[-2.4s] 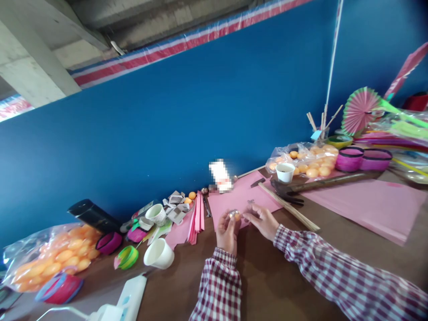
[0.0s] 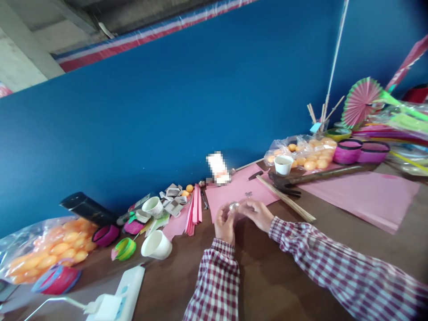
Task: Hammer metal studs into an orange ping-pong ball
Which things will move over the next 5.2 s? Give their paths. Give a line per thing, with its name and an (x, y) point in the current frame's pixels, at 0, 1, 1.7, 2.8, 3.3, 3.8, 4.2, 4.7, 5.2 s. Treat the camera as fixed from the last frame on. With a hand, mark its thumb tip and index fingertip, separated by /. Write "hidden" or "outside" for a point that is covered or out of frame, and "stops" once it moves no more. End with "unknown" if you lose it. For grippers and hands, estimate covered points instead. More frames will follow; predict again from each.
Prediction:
orange ping-pong ball with metal studs: (233, 208) (234, 208) (234, 209) (235, 209) (235, 209) (235, 209) (233, 210) (228, 211) (218, 208)
small hammer with light wooden handle: (284, 197) (284, 197) (284, 197) (284, 197) (284, 197) (284, 197) (284, 197) (284, 197) (265, 192)
left hand: (235, 209)/(230, 204) (236, 210)/(230, 203) (235, 211)/(231, 203) (237, 211)/(232, 202) (238, 211)/(232, 202) (236, 211)/(232, 202) (234, 209)/(231, 202) (224, 207)/(225, 204) (212, 207)/(212, 202)
right hand: (239, 208)/(237, 212) (239, 210)/(238, 212) (239, 210)/(236, 211) (239, 211)/(235, 205) (239, 211)/(234, 205) (239, 209)/(236, 205) (241, 210)/(235, 204) (254, 206)/(248, 198) (275, 202)/(262, 189)

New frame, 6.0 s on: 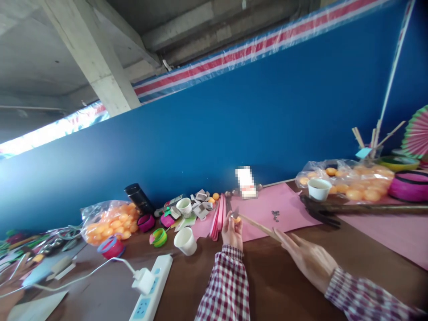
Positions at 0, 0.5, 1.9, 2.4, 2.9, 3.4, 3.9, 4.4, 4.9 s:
small hammer with light wooden handle: (267, 232) (271, 230) (271, 227) (271, 227) (272, 225) (273, 228) (273, 227) (272, 228) (289, 210)
left hand: (231, 217)/(230, 212) (232, 216)/(232, 212) (235, 217)/(232, 211) (237, 218)/(233, 212) (241, 218)/(235, 211) (236, 217)/(233, 212) stops
right hand: (288, 245)/(275, 228) (289, 243)/(278, 226) (290, 242)/(279, 224) (290, 242)/(278, 225) (290, 241)/(279, 224) (290, 242)/(278, 224) (289, 243)/(279, 225) (289, 243)/(278, 226) (304, 229)/(294, 210)

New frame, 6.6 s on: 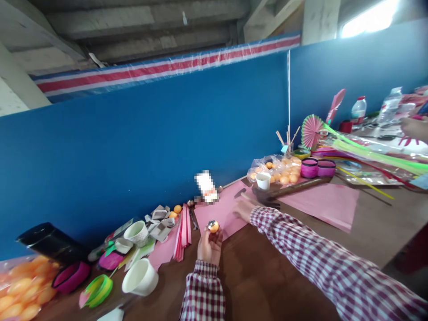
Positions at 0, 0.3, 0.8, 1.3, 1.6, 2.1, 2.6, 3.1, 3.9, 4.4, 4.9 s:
orange ping-pong ball with metal studs: (213, 226) (215, 227) (221, 224) (219, 224) (219, 223) (219, 223) (221, 224) stops
left hand: (209, 228)/(213, 225) (210, 227)/(213, 225) (216, 226)/(214, 218) (216, 226)/(214, 220) (215, 225)/(214, 221) (216, 224)/(213, 218) (221, 225)/(216, 217) (225, 226)/(220, 218) stops

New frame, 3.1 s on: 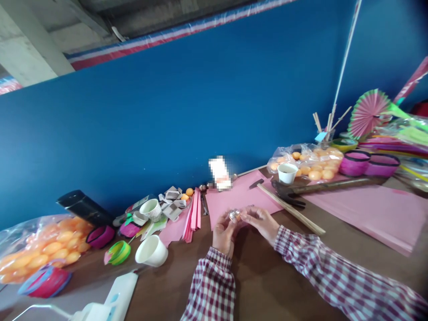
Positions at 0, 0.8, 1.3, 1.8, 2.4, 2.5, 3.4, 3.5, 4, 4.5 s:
right hand: (243, 215)/(242, 218) (242, 217)/(239, 222) (241, 218)/(240, 221) (240, 219)/(240, 223) (241, 219)/(241, 222) (241, 219)/(241, 221) (240, 218)/(237, 213) stops

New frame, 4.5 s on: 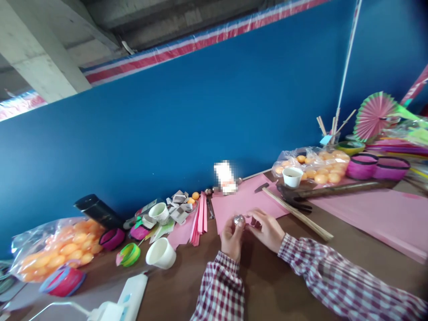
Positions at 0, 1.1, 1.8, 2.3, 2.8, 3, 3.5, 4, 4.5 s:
small hammer with light wooden handle: (294, 211) (256, 222) (253, 225) (253, 227) (255, 223) stops
right hand: (250, 223)/(244, 216) (275, 231)/(269, 220) (274, 237)/(263, 221) (274, 236)/(263, 220) (275, 234)/(264, 218) stops

